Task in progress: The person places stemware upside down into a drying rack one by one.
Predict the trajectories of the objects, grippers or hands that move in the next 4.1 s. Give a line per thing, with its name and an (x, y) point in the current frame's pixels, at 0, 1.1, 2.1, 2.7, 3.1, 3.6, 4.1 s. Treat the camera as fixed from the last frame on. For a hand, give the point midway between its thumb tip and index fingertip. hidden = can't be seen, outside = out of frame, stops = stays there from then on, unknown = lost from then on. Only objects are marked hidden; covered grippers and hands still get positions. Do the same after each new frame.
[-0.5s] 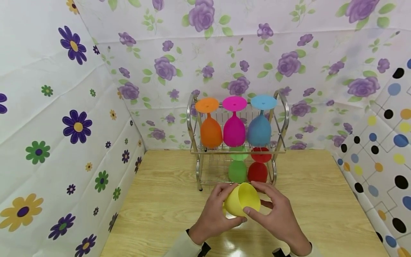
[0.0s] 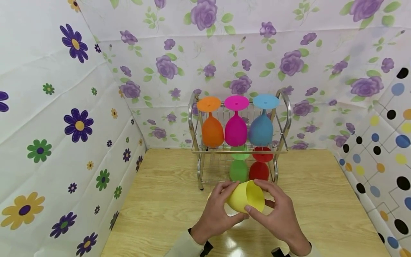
yellow plastic wine glass: (241, 198) (236, 189) (219, 183) (213, 180) (212, 176) (215, 171) (218, 166)
left hand: (241, 195) (228, 185) (212, 181) (208, 176) (209, 172) (213, 168) (215, 162)
right hand: (246, 191) (255, 189) (258, 185) (265, 180) (267, 177) (272, 172) (272, 171)

